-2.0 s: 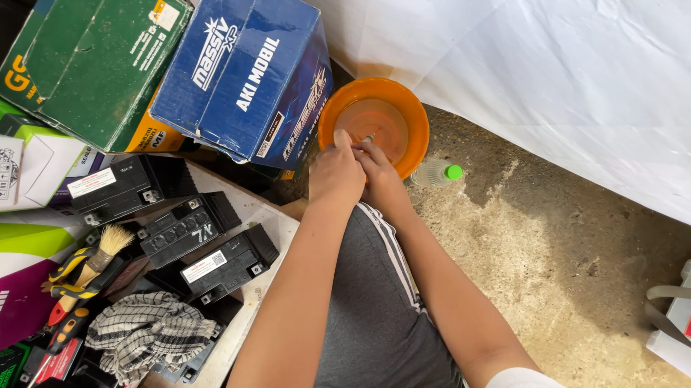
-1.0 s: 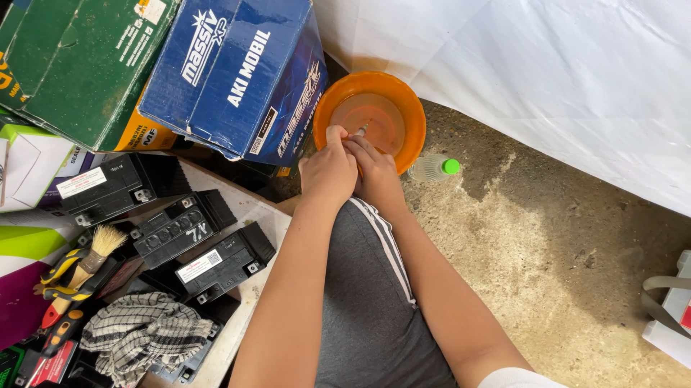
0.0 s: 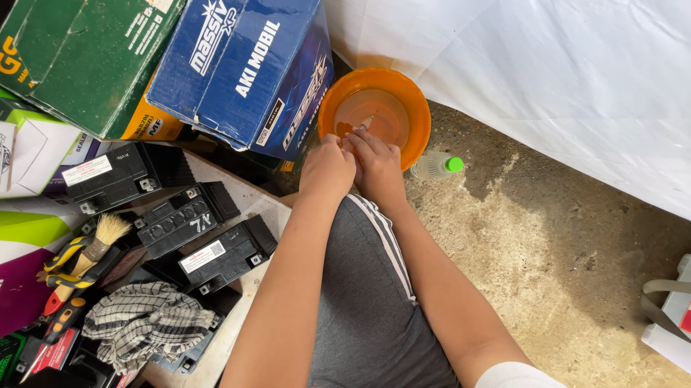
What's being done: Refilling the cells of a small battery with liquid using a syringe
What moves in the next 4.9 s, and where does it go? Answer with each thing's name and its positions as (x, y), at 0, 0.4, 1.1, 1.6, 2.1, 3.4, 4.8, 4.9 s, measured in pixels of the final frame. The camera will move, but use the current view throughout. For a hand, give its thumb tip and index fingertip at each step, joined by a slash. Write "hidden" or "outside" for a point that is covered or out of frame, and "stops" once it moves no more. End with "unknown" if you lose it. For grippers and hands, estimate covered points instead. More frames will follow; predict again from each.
large clear plastic syringe with green needle hub: (357, 131) (357, 131) (359, 131) (356, 136) (350, 145) (347, 148) (344, 146) (338, 151)
left hand: (343, 153)/(340, 147) (345, 147)/(341, 157) (341, 149)/(333, 159) (338, 154)/(331, 163) (337, 159)/(327, 171) (327, 164)/(321, 175) (329, 160)/(326, 171) (332, 162)/(325, 175)

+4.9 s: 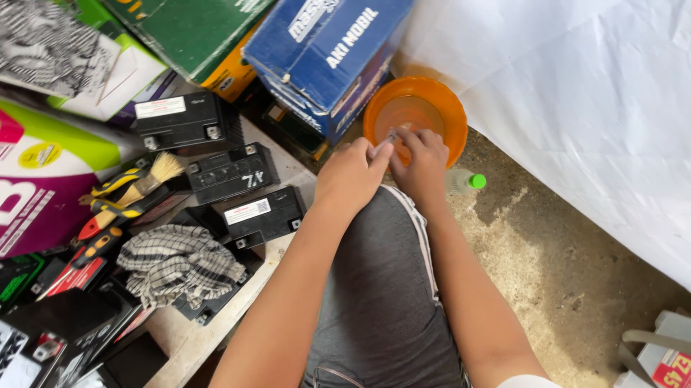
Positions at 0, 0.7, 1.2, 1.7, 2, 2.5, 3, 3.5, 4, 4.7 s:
large clear plastic syringe with green needle hub: (389, 141) (215, 229) outside outside outside outside outside outside outside outside
left hand: (390, 146)/(374, 160) (239, 246)/(161, 211) outside outside outside outside outside outside outside outside
right hand: (390, 149)/(393, 132) (226, 233)/(213, 205) outside (82, 311)/outside (58, 375)/outside (46, 378)/outside (47, 377)/outside (56, 375)/(1, 320) (76, 367)/(23, 315) (77, 367)/(22, 311)

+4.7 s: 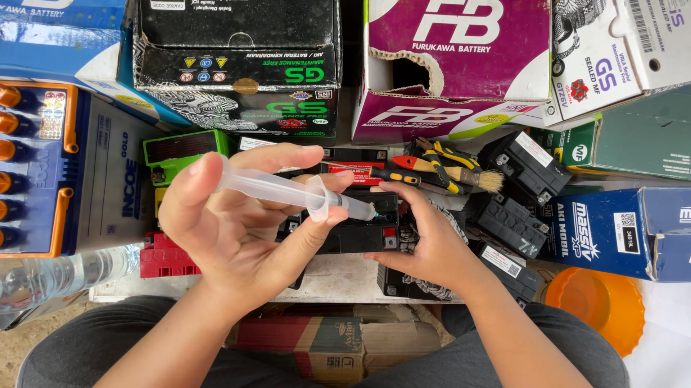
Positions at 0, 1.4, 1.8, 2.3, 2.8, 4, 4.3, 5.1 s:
large clear plastic syringe with green needle hub: (308, 196) (317, 210) (318, 213) (319, 212) (319, 209) (324, 197) (323, 192) (324, 198)
left hand: (333, 217)/(216, 170) (342, 222)/(228, 192) (342, 224)/(232, 212) (342, 222)/(238, 204) (342, 221)/(242, 202) (343, 223)/(243, 150) (339, 219)/(228, 133) (343, 223)/(257, 169)

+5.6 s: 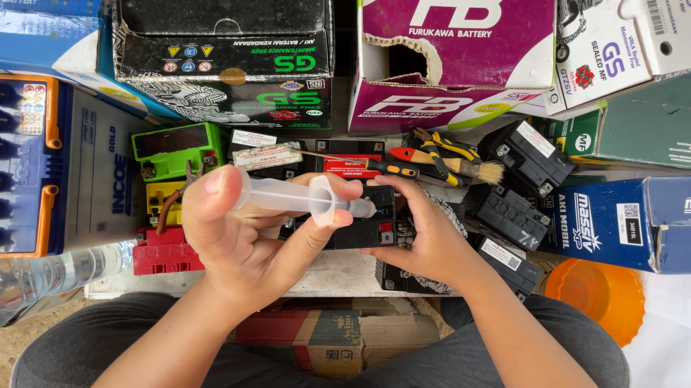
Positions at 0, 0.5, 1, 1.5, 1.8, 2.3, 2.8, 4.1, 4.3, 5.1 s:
large clear plastic syringe with green needle hub: (313, 199) (313, 199) (313, 199) (297, 190) (243, 175) (166, 178) (164, 178) (191, 196) (193, 196) (123, 184)
left hand: (334, 220)/(229, 176) (334, 218)/(236, 179) (334, 219)/(234, 178) (322, 211)/(198, 149) (291, 195)/(133, 135) (233, 208)/(41, 165) (219, 201)/(27, 161) (220, 203)/(48, 178) (221, 202)/(48, 183) (165, 190)/outside

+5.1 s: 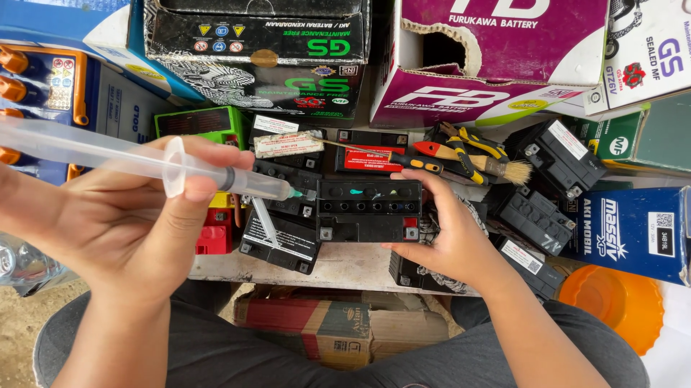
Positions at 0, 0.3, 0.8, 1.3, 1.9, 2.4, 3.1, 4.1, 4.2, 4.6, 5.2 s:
large clear plastic syringe with green needle hub: (160, 164) (182, 167) (209, 176) (209, 176) (167, 168) (241, 184) (255, 187) (260, 192) (259, 192) (262, 192) (266, 194)
left hand: (196, 172)/(2, 148) (205, 177)/(10, 138) (236, 184)/(63, 133) (238, 184)/(82, 143) (208, 175)/(0, 149) (268, 192)/(101, 150) (280, 196)/(139, 165) (285, 198)/(146, 182) (285, 205)/(153, 185) (286, 203)/(157, 175) (293, 203)/(148, 176)

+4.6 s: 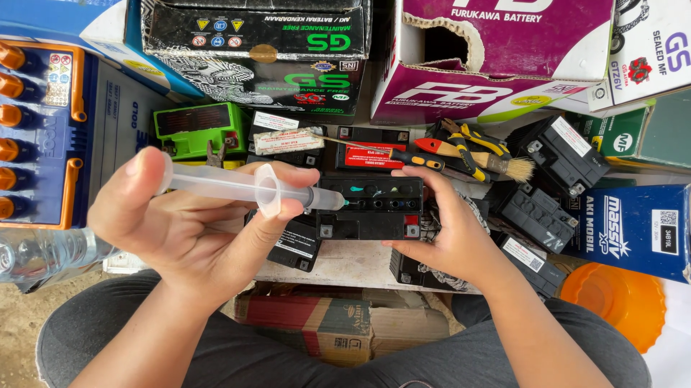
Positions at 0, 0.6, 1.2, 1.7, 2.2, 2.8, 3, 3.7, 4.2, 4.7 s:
large clear plastic syringe with green needle hub: (260, 190) (264, 192) (285, 195) (287, 196) (287, 195) (271, 195) (287, 202) (307, 204) (318, 205) (317, 203)
left hand: (285, 200)/(152, 173) (292, 201)/(142, 174) (307, 208)/(181, 180) (308, 207)/(175, 176) (306, 210)/(179, 176) (297, 204)/(157, 180) (308, 211)/(175, 189) (326, 214)/(205, 189) (335, 219)/(227, 193) (338, 217)/(242, 169)

